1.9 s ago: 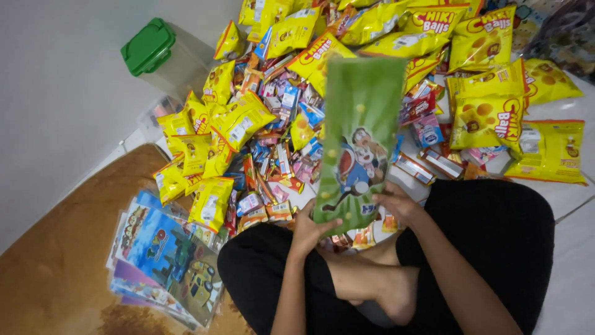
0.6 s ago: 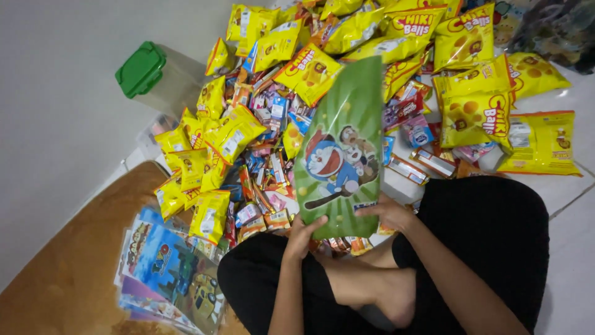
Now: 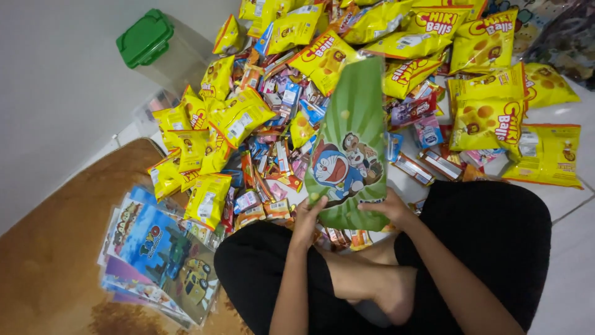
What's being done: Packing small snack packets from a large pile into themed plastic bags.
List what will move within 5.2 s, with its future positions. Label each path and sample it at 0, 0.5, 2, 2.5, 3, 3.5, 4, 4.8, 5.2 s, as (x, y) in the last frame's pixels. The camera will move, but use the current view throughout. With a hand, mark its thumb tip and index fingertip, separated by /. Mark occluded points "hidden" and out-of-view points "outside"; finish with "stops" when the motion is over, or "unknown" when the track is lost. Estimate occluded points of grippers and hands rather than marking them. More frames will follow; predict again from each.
green Doraemon plastic bag: (350, 149) (340, 154) (306, 215) (294, 241) (286, 246) (288, 242) (303, 225) (326, 196) (321, 198)
left hand: (326, 196)/(326, 191) (312, 194)/(311, 193) (267, 201)/(254, 190) (271, 228)/(262, 223) (267, 236)/(240, 218) (226, 240)/(235, 239) (234, 242)/(252, 214) (234, 188)/(213, 179) (224, 189)/(208, 179)
right hand: (353, 209)/(356, 193) (356, 208)/(360, 192) (336, 187)/(334, 159) (318, 220)/(299, 217) (312, 212)/(310, 210) (326, 196)/(323, 207) (357, 211)/(333, 183) (365, 191)/(337, 151) (362, 196)/(334, 155)

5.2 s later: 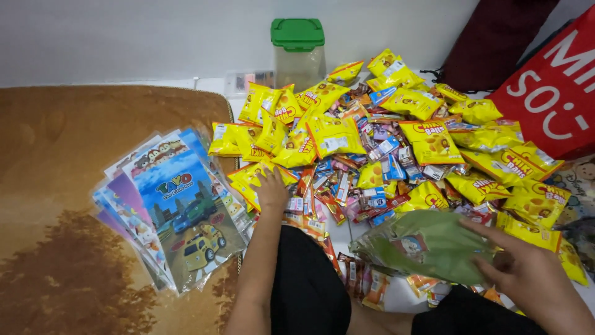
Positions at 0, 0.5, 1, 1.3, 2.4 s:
green Doraemon plastic bag: (426, 246) (422, 242) (426, 242) (426, 244) (448, 243)
yellow Chiki Balls packet: (259, 182) (261, 179) (289, 166) (358, 152) (462, 253)
left hand: (284, 185)/(274, 168) (275, 181)/(277, 164) (289, 176)/(275, 176) (336, 178)/(324, 145) (403, 218)/(408, 209)
right hand: (476, 264)/(463, 219) (474, 259)/(457, 214) (477, 252)/(452, 213) (475, 243)/(459, 213) (482, 263)/(518, 198)

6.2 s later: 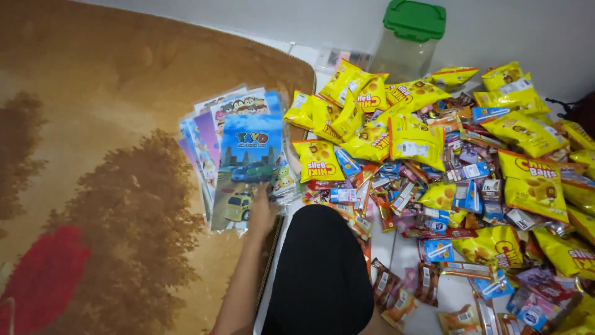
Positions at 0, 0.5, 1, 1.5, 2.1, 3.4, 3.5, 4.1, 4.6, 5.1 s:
blue Tayo plastic bag: (247, 170) (301, 163) (413, 311) (412, 326) (416, 328) (399, 320) (398, 321) (406, 323) stops
small blue milk carton: (495, 285) (495, 285) (495, 285) (495, 285) (495, 285) (495, 285) (495, 285) (494, 286) (497, 309) outside
left hand: (272, 203)/(269, 183) (316, 188)/(322, 179) outside (429, 272)/(407, 247) (421, 278)/(414, 270) (399, 270)/(395, 255) (399, 272)/(397, 256) stops

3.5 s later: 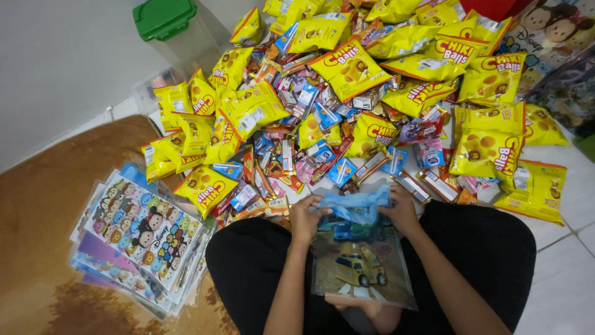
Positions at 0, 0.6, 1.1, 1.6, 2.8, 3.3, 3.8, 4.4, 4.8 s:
blue Tayo plastic bag: (359, 247) (363, 244) (362, 244) (362, 243) (362, 248) (359, 242) (370, 214) (360, 216) (368, 198)
small blue milk carton: (395, 162) (399, 158) (411, 174) (424, 198) (360, 206) (367, 198) (372, 195) (379, 189) (387, 153)
left hand: (332, 211)/(322, 201) (333, 212)/(324, 202) (332, 209)/(323, 200) (332, 212)/(324, 202) (343, 219)/(341, 196) (332, 206)/(343, 194) (332, 214)/(338, 193) (331, 215)/(334, 197) (345, 208)/(331, 207)
right hand: (372, 208)/(379, 196) (389, 166)/(403, 145) (397, 184)/(418, 163) (417, 204)/(424, 186) (364, 216)/(359, 195) (378, 206)/(370, 187) (380, 206)/(372, 185) (380, 194)/(372, 175) (383, 163)/(372, 136)

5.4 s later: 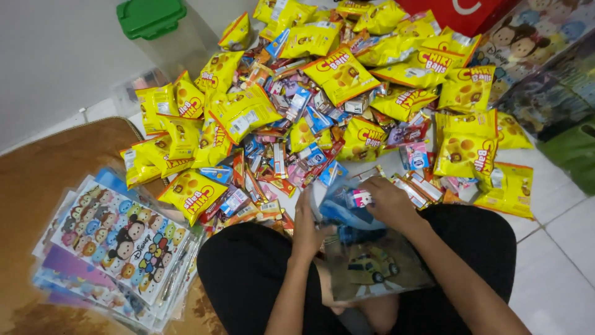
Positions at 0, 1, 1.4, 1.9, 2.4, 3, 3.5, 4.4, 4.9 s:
orange and white snack packet: hidden hidden (391, 198) (403, 180) (376, 208) (352, 203) (345, 205) hidden hidden
red and gold wafer bar: (409, 191) (409, 191) (409, 191) (409, 191) (409, 191) (409, 191) (396, 190) (351, 207) (353, 203)
left hand: (337, 227)/(307, 189) (317, 207)/(320, 204) stops
right hand: (367, 205)/(360, 189) (365, 211)/(364, 199) (389, 212)/(391, 198) (407, 187)/(411, 177) (391, 207)/(388, 207) (355, 204)/(353, 202) (391, 201)/(400, 185) (359, 218)/(354, 195) (362, 215)/(359, 194)

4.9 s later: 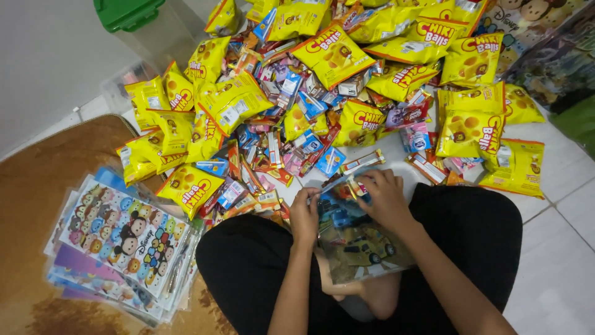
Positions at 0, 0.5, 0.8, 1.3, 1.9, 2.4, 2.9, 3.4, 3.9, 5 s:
thin red snack packet: hidden (312, 163) (312, 163) (303, 178) (364, 192) (337, 179) (337, 179) (337, 179) hidden hidden
small pink snack packet: hidden (293, 164) (293, 164) (293, 164) (293, 164) (293, 164) (294, 168) (286, 174) (348, 188) (331, 183)
left hand: (317, 195)/(318, 193) (312, 197)/(317, 190) (301, 199)/(308, 182) (285, 192)/(292, 199) (361, 199)/(368, 202) (276, 176)/(276, 154) (291, 162)/(291, 161) (297, 186)/(300, 183) (354, 192)/(353, 186) (311, 190)/(307, 193)
right hand: (361, 202)/(357, 181) (387, 184)/(373, 180) (419, 192)/(404, 185) (416, 186)/(404, 174) (413, 187)/(404, 175) (408, 189)/(397, 177) (406, 187)/(395, 175) (405, 187)/(394, 177) (403, 188)/(393, 179) (378, 181)/(381, 178)

